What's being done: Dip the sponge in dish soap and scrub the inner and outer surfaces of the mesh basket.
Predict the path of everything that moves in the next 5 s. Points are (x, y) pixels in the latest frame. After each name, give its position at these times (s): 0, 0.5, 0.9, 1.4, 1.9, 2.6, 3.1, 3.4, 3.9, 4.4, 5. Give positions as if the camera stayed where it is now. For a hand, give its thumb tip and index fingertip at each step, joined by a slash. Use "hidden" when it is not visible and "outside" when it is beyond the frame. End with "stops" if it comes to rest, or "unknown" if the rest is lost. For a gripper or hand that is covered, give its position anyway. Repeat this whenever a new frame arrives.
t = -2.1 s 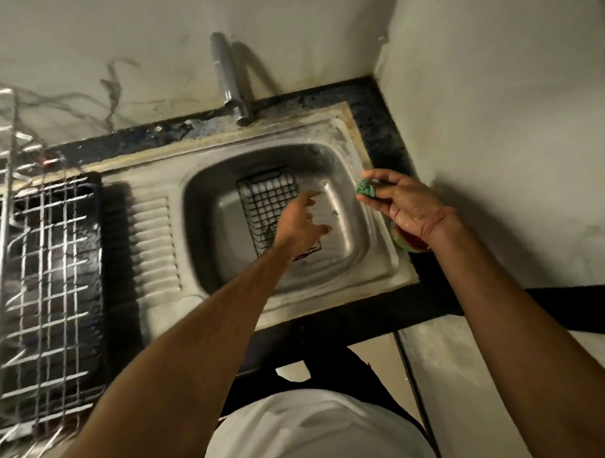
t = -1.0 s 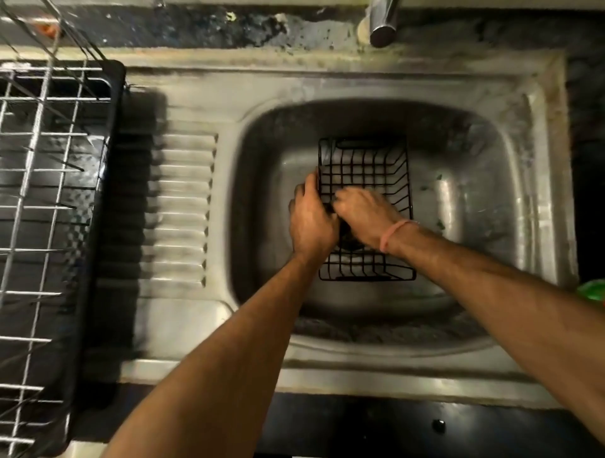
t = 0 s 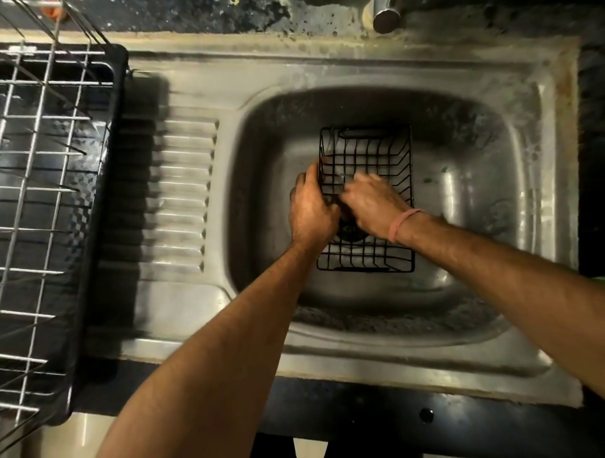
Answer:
small green sponge: hidden hidden hidden hidden (338, 258) (347, 241) (355, 173) (359, 174) (365, 175) (374, 200) (381, 262)
left hand: (339, 197)/(323, 162) (336, 202)/(326, 163) (321, 166)/(323, 166) (329, 186)/(331, 167) (325, 184)/(331, 170) (327, 186)/(332, 169) (327, 187)/(335, 171) (328, 187)/(333, 170) (328, 186)/(333, 170) (327, 187)/(330, 171) (327, 186)/(334, 167)
right hand: (353, 212)/(344, 205) (354, 213)/(339, 206) (346, 224)/(336, 208) (346, 208)/(338, 208) (349, 255)/(335, 255) (353, 241)/(344, 240) (375, 178)/(363, 168) (363, 217)/(362, 217) (377, 164)/(372, 163) (376, 199)/(378, 191) (377, 248)/(378, 244)

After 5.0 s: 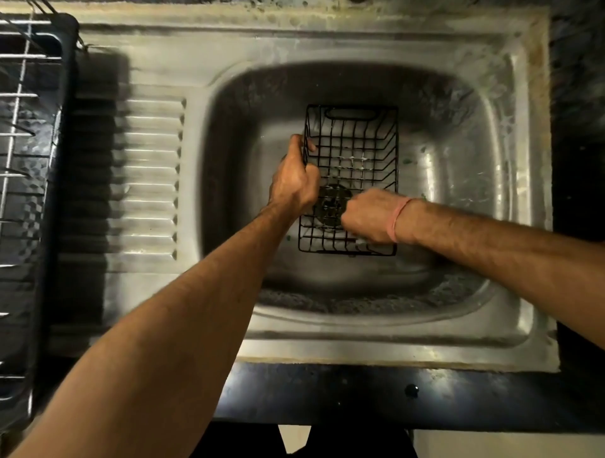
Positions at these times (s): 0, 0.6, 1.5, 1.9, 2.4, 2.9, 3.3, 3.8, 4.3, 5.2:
small green sponge: (363, 244) (327, 145) (330, 144) (331, 164) (321, 157) (319, 164) hidden hidden hidden hidden
left hand: (306, 169)/(313, 149) (311, 171)/(316, 150) (311, 176)/(309, 145) (311, 154)/(299, 129) (314, 175)/(299, 120) (304, 179)/(295, 123) (318, 173)/(302, 124) (327, 178)/(304, 122) (320, 179)/(303, 122) (321, 176)/(307, 122)
right hand: (358, 230)/(360, 226) (339, 147)/(332, 143) (345, 145)/(337, 130) (340, 168)/(328, 160) (325, 163)/(323, 162) (326, 168)/(321, 159) (326, 171)/(323, 170) (341, 178)/(336, 179) (357, 183)/(353, 182) (359, 211)/(358, 211)

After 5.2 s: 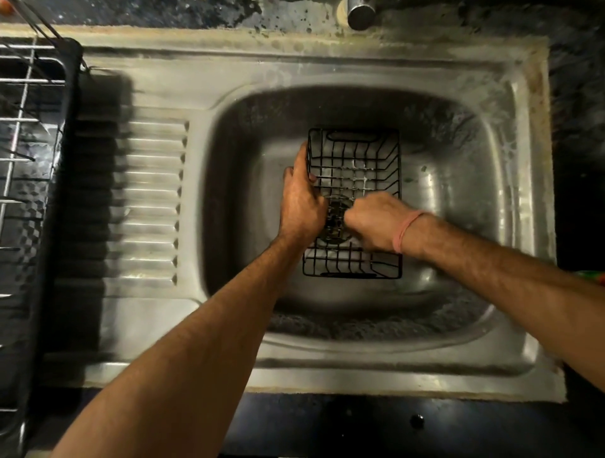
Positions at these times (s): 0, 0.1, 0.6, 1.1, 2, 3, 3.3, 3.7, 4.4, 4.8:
small green sponge: hidden (361, 216) (349, 234) (337, 251) (344, 252) (356, 262) (360, 265) (359, 264) (332, 156) (355, 163)
right hand: (361, 232)/(360, 231) (367, 208)/(367, 211) (368, 235)/(368, 235) (345, 251)/(342, 251) (342, 241)/(344, 244) (370, 188)/(364, 188) (362, 264)/(362, 262) (360, 259)/(365, 262) (341, 159)/(333, 153) (374, 171)/(378, 177)

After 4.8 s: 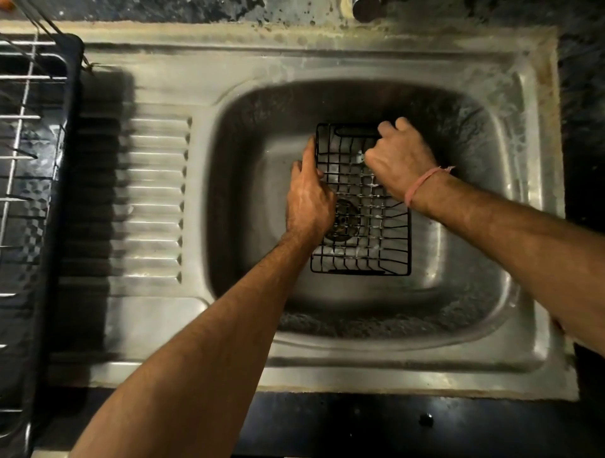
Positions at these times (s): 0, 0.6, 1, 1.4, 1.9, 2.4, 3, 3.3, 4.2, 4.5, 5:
small green sponge: (360, 159) (365, 167) (369, 173) (372, 179) (359, 177) (346, 174) (323, 153) (324, 175) (299, 150) (319, 155) (313, 169)
left hand: (319, 192)/(307, 136) (318, 192)/(309, 137) (318, 190)/(308, 135) (320, 191)/(309, 136) (317, 190)/(309, 136) (325, 159)/(308, 141) (308, 185)/(311, 184) (322, 192)/(315, 181) (308, 188)/(305, 174) (310, 189)/(307, 174) (309, 176)/(308, 169)
right hand: (379, 167)/(383, 172) (374, 159)/(374, 166) (381, 155)/(374, 157) (373, 169)/(370, 168) (380, 225)/(380, 232) (352, 178)/(343, 169) (319, 157)/(325, 146) (335, 182)/(325, 176) (302, 150)/(304, 143) (319, 155)/(319, 149) (317, 179)/(315, 169)

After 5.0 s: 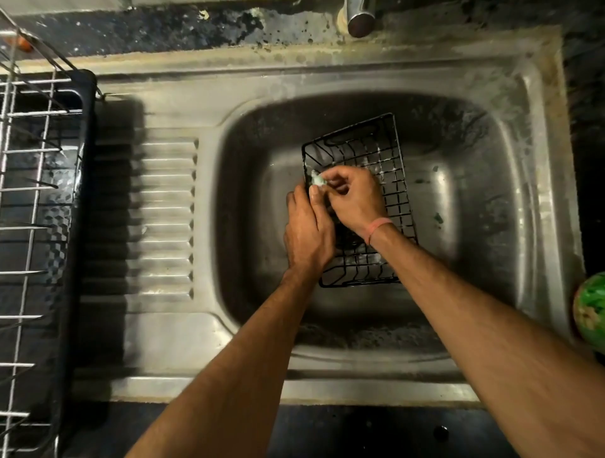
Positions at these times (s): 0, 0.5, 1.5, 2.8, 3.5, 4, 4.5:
black wire mesh basket: (359, 203) (361, 202) (360, 199) (365, 208) (372, 216) (376, 218) (356, 201)
small green sponge: (318, 179) (328, 203) (323, 207) hidden (337, 274) hidden hidden
left hand: (313, 188)/(313, 180) (303, 188)/(320, 193) (309, 181)/(321, 176) (314, 175)/(328, 177) (329, 170)/(335, 186) (336, 166)/(340, 182) (315, 136)/(320, 150)
right hand: (322, 190)/(320, 180) (329, 215)/(324, 204) (328, 211)/(323, 205) (337, 245)/(338, 234) (344, 277)/(343, 271) (359, 254)/(359, 253) (388, 184)/(385, 179)

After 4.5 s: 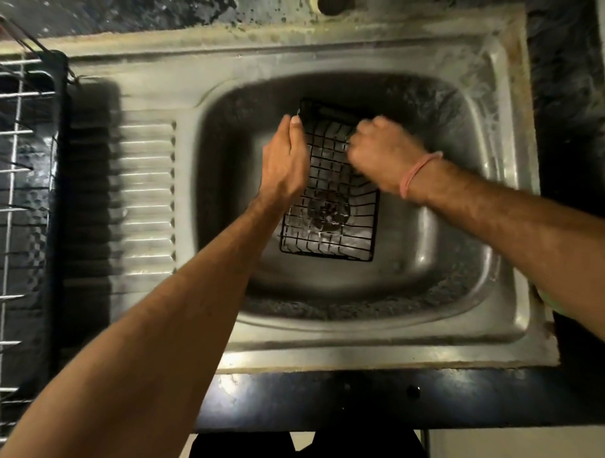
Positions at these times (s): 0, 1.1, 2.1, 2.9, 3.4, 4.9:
small green sponge: hidden (342, 253) (345, 231) (349, 246) (351, 256) hidden
left hand: (292, 117)/(299, 132) (295, 122)/(302, 143) (292, 122)/(299, 142) (288, 134)/(301, 144) (291, 137)/(301, 152) (279, 128)/(288, 146)
right hand: (366, 164)/(363, 159) (343, 246)/(339, 248) (349, 229)/(349, 229) (354, 201)/(350, 199) (351, 253)/(349, 254) (353, 241)/(336, 236)

